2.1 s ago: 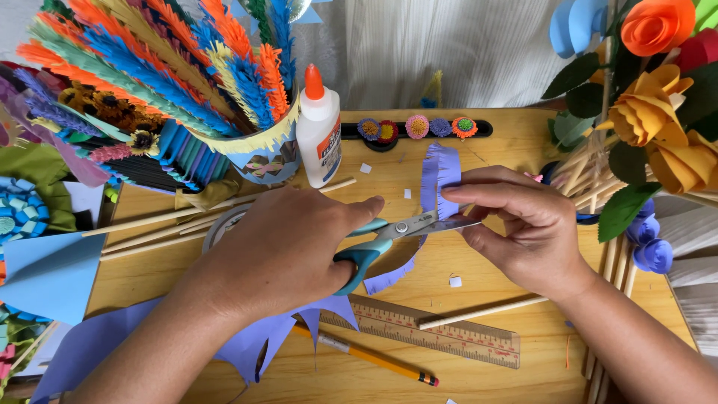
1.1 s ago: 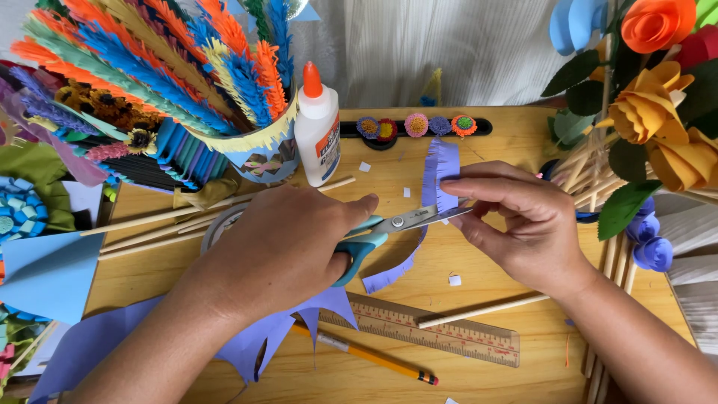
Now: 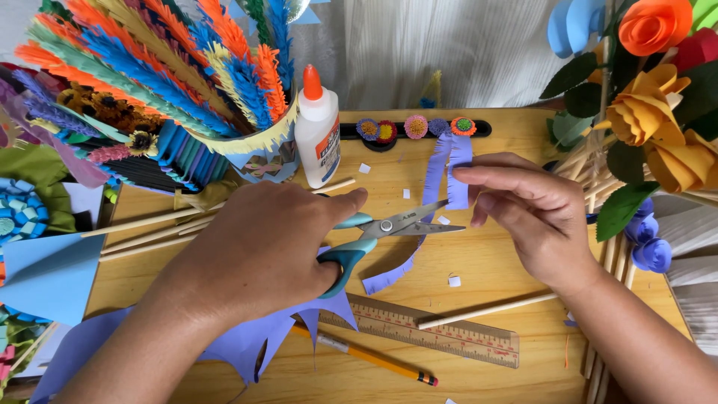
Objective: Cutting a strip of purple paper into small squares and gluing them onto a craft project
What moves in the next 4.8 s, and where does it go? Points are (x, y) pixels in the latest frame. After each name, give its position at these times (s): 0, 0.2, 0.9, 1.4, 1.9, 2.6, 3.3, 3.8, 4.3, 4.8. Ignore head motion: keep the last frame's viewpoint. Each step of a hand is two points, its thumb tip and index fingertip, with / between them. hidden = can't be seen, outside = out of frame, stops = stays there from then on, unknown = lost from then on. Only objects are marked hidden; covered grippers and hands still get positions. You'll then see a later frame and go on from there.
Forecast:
left hand: (325, 262)/(364, 195) (326, 264)/(367, 195) (332, 263)/(373, 200) (340, 263)/(375, 204) (341, 265)/(375, 207) (339, 264)/(375, 208) (337, 260)/(376, 206) (336, 261)/(376, 207) (334, 258)/(374, 209) (334, 256)/(374, 209)
right hand: (485, 198)/(462, 176) (476, 201)/(460, 178) (484, 207)/(455, 192) (465, 209)/(450, 196) stops

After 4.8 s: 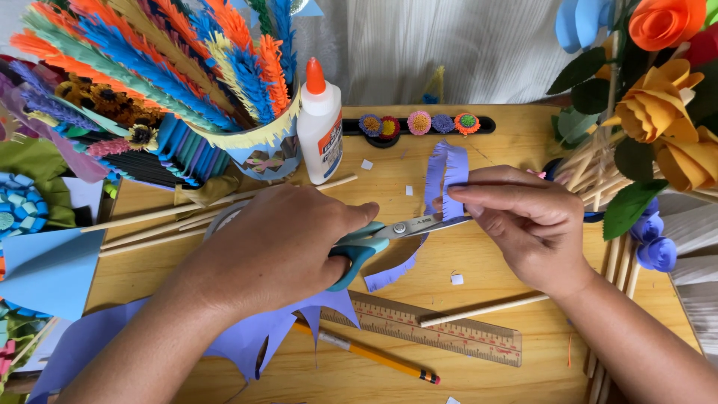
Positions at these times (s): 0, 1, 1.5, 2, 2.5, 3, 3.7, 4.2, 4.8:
teal-handled scissors: (398, 229) (378, 218) (383, 225) (402, 259) (411, 269) (454, 267) stops
fringed purple paper strip: (442, 168) (457, 165) (451, 153) (452, 168) (450, 188) (448, 201) (443, 202) (449, 209) (452, 207)
left hand: (336, 254)/(377, 207) (322, 257)/(327, 220) (332, 259)/(333, 226) (346, 266)/(361, 264) (353, 274)/(365, 280) (440, 260)/(426, 230) (441, 238)/(435, 248) (451, 248)/(432, 267) (453, 252)/(439, 267)
right hand: (473, 206)/(457, 192) (477, 203)/(490, 149) (472, 211)/(495, 153) (467, 215)/(474, 160) (467, 214)/(474, 184) (453, 219)/(460, 186) (452, 229)/(455, 177) (448, 231)/(457, 176) (448, 234)/(455, 170)

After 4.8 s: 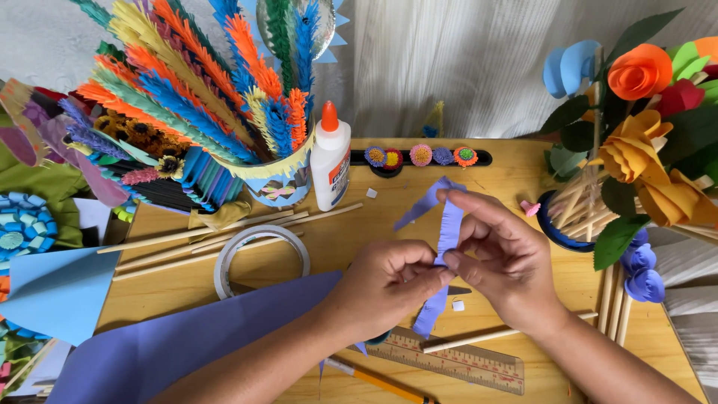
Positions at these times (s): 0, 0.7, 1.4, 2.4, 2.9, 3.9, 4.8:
fringed purple paper strip: (449, 233) (451, 250) (426, 280) (370, 354) (368, 368) stops
left hand: (450, 276)/(437, 291) (451, 283)/(428, 303) (440, 261)/(433, 276) (424, 252)/(414, 256) (412, 260)/(416, 247) (403, 243)/(406, 236) (403, 243)/(407, 235)
right hand: (445, 258)/(451, 199) (463, 241)/(463, 193) (465, 235)/(457, 194) (452, 235)/(472, 174) (419, 263)/(413, 247) (529, 210)/(514, 198) (444, 261)/(422, 250)

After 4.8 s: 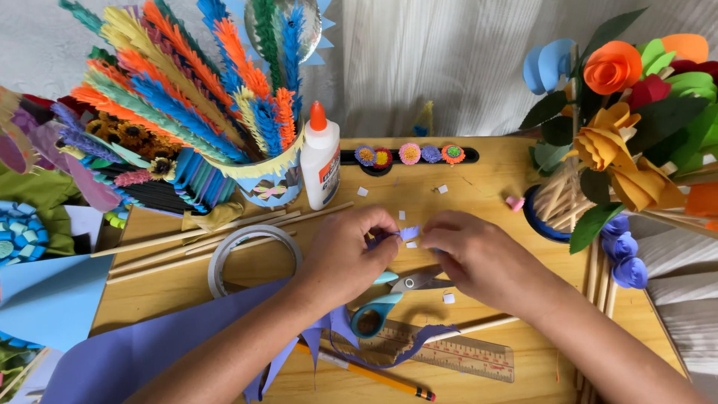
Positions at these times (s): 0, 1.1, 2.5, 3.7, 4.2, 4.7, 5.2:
fringed purple paper strip: (370, 362) (369, 363) (342, 355) stops
white glue bottle with orange cap: (320, 160) (320, 160) (321, 145) (397, 129) (401, 129) stops
small pink paper roll: (515, 203) (441, 227) (434, 241) (443, 222) (444, 228) stops
left hand: (396, 239)/(400, 232) (403, 251)/(402, 246) (308, 176)/(327, 170) (418, 151)/(402, 123) (423, 150)/(406, 123) (427, 152)/(408, 123) (430, 155)/(409, 125)
right hand: (437, 256)/(415, 246) (449, 241)/(426, 221) (434, 252)/(432, 236) (442, 238)/(445, 218) (441, 245)/(455, 229) stops

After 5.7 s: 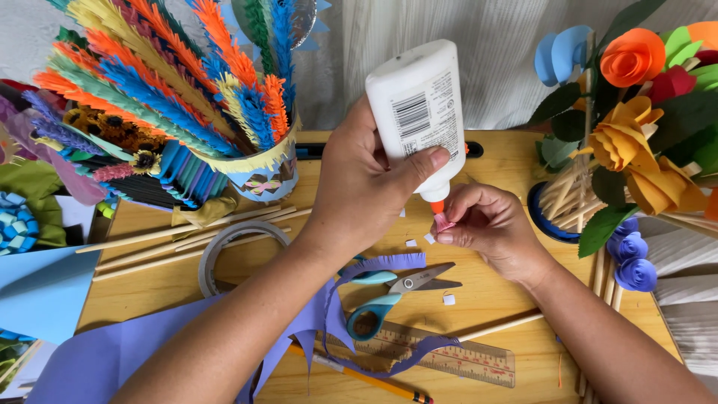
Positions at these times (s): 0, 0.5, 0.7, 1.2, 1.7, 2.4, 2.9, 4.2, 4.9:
fringed purple paper strip: (334, 356) (334, 356) (334, 356) (334, 356) (334, 356) (334, 356) (334, 356) (349, 363) (365, 373)
white glue bottle with orange cap: (418, 118) (424, 121) (425, 121) (430, 122) (425, 121) (450, 115) (342, 113) (347, 153) (347, 153)
left hand: (446, 152)/(421, 103) (450, 158)/(427, 109) (450, 158)/(428, 107) (452, 160)/(431, 108) (450, 159)/(428, 111) (448, 160)/(443, 102) (342, 148)/(339, 155) (399, 266)/(394, 265) (427, 265)/(426, 251)
right hand: (441, 237)/(455, 223) (440, 237)/(453, 224) (439, 237)/(454, 223) (440, 234)/(455, 220) (440, 235)/(454, 221) (440, 234)/(451, 217) (436, 228)/(444, 209) (440, 232)/(451, 210) (442, 231)/(450, 200)

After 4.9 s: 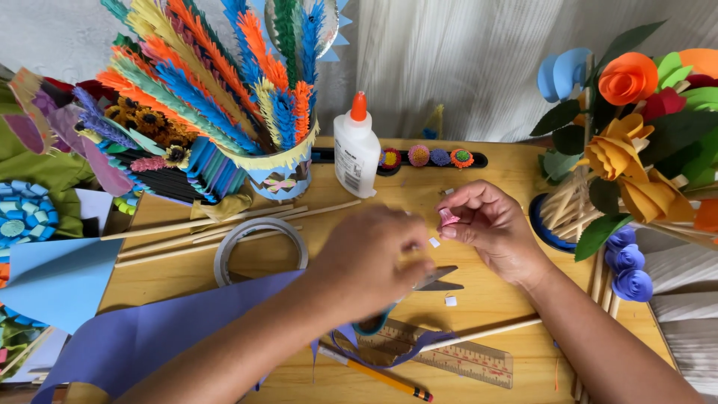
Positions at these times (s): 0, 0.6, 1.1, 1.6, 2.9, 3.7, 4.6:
fringed purple paper strip: (365, 360) (382, 364) (393, 322) (386, 305) (413, 265) (418, 259) (421, 256)
small pink paper roll: (448, 218) (448, 222) (452, 221) (447, 233) (436, 234) (430, 235) hidden
left hand: (428, 260)/(427, 247) (451, 335)/(421, 309) (427, 266)/(437, 255) (417, 249)/(434, 242) (415, 244)/(419, 243) stops
right hand: (443, 232)/(452, 203) (444, 238)/(442, 208) (443, 239)/(450, 206) (440, 242)/(446, 222) (442, 247)/(434, 225) (443, 246)/(433, 228) (439, 244)/(434, 231)

